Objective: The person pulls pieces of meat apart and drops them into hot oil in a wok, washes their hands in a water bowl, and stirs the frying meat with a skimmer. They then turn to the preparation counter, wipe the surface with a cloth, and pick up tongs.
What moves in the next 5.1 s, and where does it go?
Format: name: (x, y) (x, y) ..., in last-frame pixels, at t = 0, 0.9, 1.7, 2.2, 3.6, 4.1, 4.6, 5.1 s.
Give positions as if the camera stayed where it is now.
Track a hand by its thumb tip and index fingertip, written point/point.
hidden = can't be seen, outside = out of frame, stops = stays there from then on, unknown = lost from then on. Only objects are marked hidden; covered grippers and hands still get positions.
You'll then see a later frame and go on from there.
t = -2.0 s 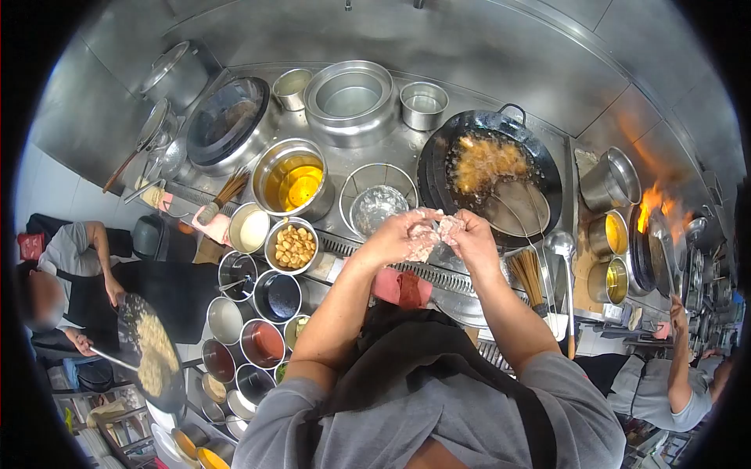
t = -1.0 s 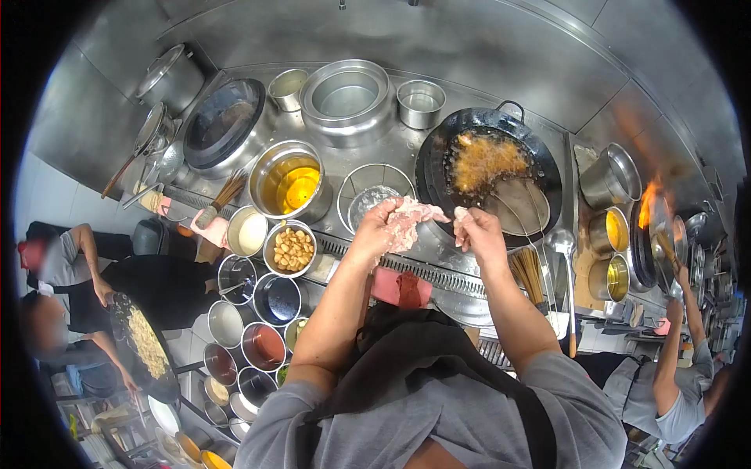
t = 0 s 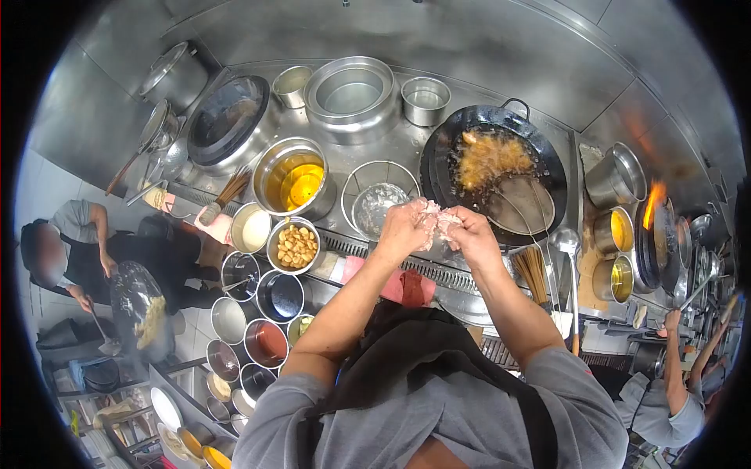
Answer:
clump of battered raw meat: (435, 223) (418, 225) (441, 219) (401, 243) (416, 246) (411, 245) (410, 239) (422, 244)
left hand: (429, 217)/(431, 214) (427, 225)/(434, 215) (434, 229)/(429, 218) (410, 229)/(410, 223) (408, 220)/(424, 222) (417, 222)/(419, 218) (404, 205)/(405, 205) (429, 239)/(435, 229)
right hand: (446, 228)/(440, 223) (464, 208)/(454, 210) (449, 215)/(444, 212) (476, 218)/(474, 219) (441, 231)/(439, 215) (423, 244)/(417, 231) (426, 252)/(424, 245) (450, 233)/(448, 227)

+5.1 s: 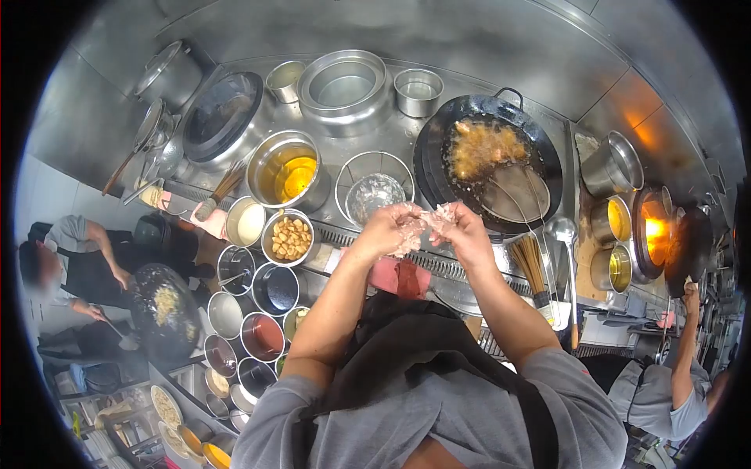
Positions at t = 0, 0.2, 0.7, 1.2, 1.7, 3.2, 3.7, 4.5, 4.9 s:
clump of battered raw meat: (413, 231) (428, 233) (395, 235) (373, 229) (361, 230) (413, 210) (405, 205) (405, 201) (391, 194)
left hand: (421, 226)/(426, 216) (432, 240)/(438, 228) (408, 222)/(405, 216) (381, 214)/(377, 210) (364, 217)/(364, 213) (413, 212)/(412, 200) (402, 198)/(402, 186) (404, 198)/(402, 186) (383, 185)/(383, 174)
right hand: (442, 220)/(440, 213) (436, 222)/(437, 220) (488, 203)/(476, 219) (475, 173)/(473, 183) (488, 121)/(486, 102) (439, 223)/(443, 197) (441, 223)/(439, 222) (429, 225)/(430, 222) (448, 210)/(447, 209)

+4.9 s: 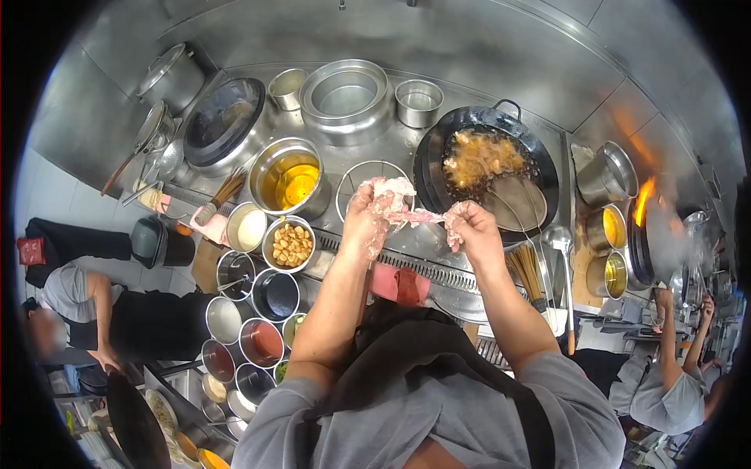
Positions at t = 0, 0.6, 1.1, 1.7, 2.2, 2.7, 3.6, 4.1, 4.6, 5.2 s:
clump of battered raw meat: (395, 202) (396, 200) (416, 205) (438, 209) (403, 214) (397, 230) (401, 228) (433, 231) (426, 226) (400, 226)
left hand: (388, 193)/(388, 182) (388, 195)/(388, 180) (416, 203)/(417, 187) (434, 224)/(432, 209) (412, 210)/(409, 202) (405, 224)/(402, 218) (399, 221)/(406, 214) (430, 232)/(434, 209) (423, 229)/(422, 220) (406, 218)/(406, 214)
right hand: (450, 217)/(450, 217) (445, 231)/(441, 229) (431, 228)/(429, 220) (453, 200)/(446, 189) (468, 205)/(462, 200) (476, 211)/(479, 210) (561, 159)/(561, 150) (464, 229)/(460, 220) (451, 236)/(452, 231) (464, 218)/(467, 218)

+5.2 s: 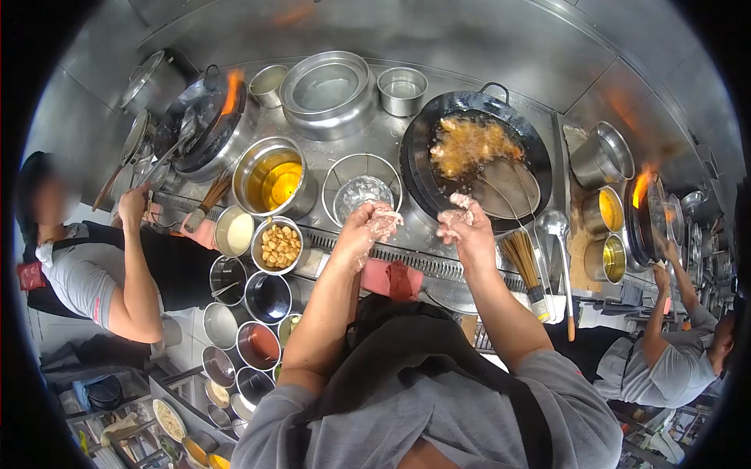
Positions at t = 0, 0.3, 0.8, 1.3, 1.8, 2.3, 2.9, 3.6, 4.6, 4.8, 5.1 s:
clump of battered raw meat: (384, 223) (377, 221) (367, 225) (410, 213) (407, 219) (375, 219) (369, 232) (354, 237) (409, 227) (427, 216) (464, 193)
left hand: (389, 215)/(390, 210) (378, 217)/(379, 208) (374, 227)/(372, 215) (411, 219)/(413, 191) (398, 219)/(398, 208) (375, 201)/(381, 201) (364, 206)/(366, 218) (359, 237)/(359, 225) (414, 231)/(414, 209) (397, 228)/(389, 209) (377, 224)/(372, 212)
right hand: (450, 211)/(454, 210) (468, 205)/(468, 211) (500, 111)/(501, 104) (418, 208)/(411, 205) (413, 219)/(412, 219) (437, 203)/(436, 207) (452, 194)/(453, 196) (468, 116)/(465, 105) (422, 214)/(415, 222) (427, 211)/(432, 228) (467, 189)/(462, 211)

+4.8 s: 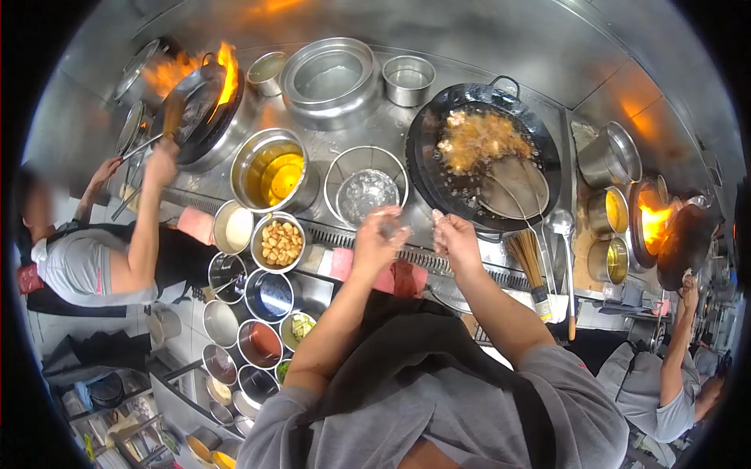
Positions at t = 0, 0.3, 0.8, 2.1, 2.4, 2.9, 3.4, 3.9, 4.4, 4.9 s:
clump of battered raw meat: (438, 219) (476, 195) (432, 220) hidden hidden hidden hidden hidden hidden hidden
shallow steel bowl: (367, 197) (367, 197) (367, 197) (367, 197) (367, 199) (366, 163) (299, 64) (328, 70) (334, 77) (365, 201)
left hand: (405, 230)/(398, 210) (384, 226)/(379, 212) (390, 219)/(391, 207) (337, 238)/(336, 233) (348, 219)/(338, 230) (340, 182)/(340, 182) (305, 75)/(301, 74) (319, 82)/(321, 82) (314, 99)/(317, 96) (343, 217)/(348, 216)
right hand: (438, 213)/(442, 231) (479, 191)/(473, 213) (425, 225)/(426, 223) (550, 130)/(554, 122) (562, 191)/(562, 179) (537, 283)/(534, 276) (543, 292)/(542, 289) (536, 298)/(537, 296) (534, 275)/(533, 268) (492, 285)/(488, 278)

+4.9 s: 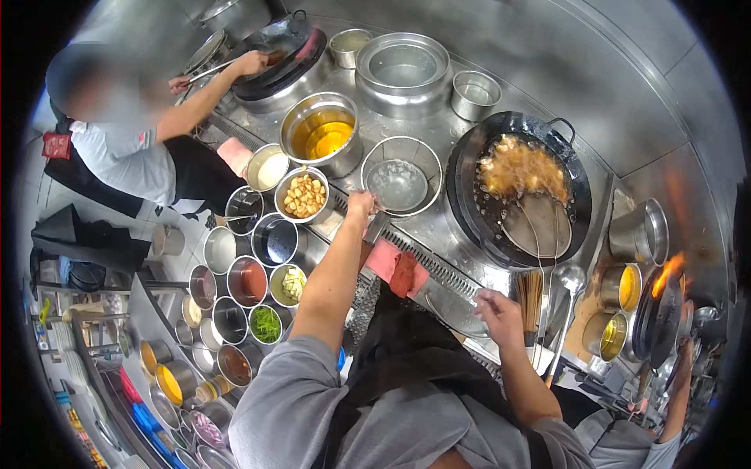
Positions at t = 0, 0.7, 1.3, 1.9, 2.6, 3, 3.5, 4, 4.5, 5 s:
left hand: (370, 193)/(375, 195) (403, 183)/(400, 187) (396, 175)/(405, 176) (397, 187)/(401, 188) (405, 186)/(408, 186) (385, 171)/(406, 174) (397, 189)/(399, 194) (390, 166)/(407, 167) (395, 170)/(401, 173) (398, 183)/(398, 190)
right hand: (483, 302)/(482, 294) (409, 183)/(408, 185) (393, 180)/(394, 177) (386, 199)/(389, 199) (399, 171)/(398, 166) (387, 189)/(387, 181) (400, 181)/(401, 182) (404, 175)/(409, 174) (385, 183)/(388, 176) (396, 200)/(393, 193)

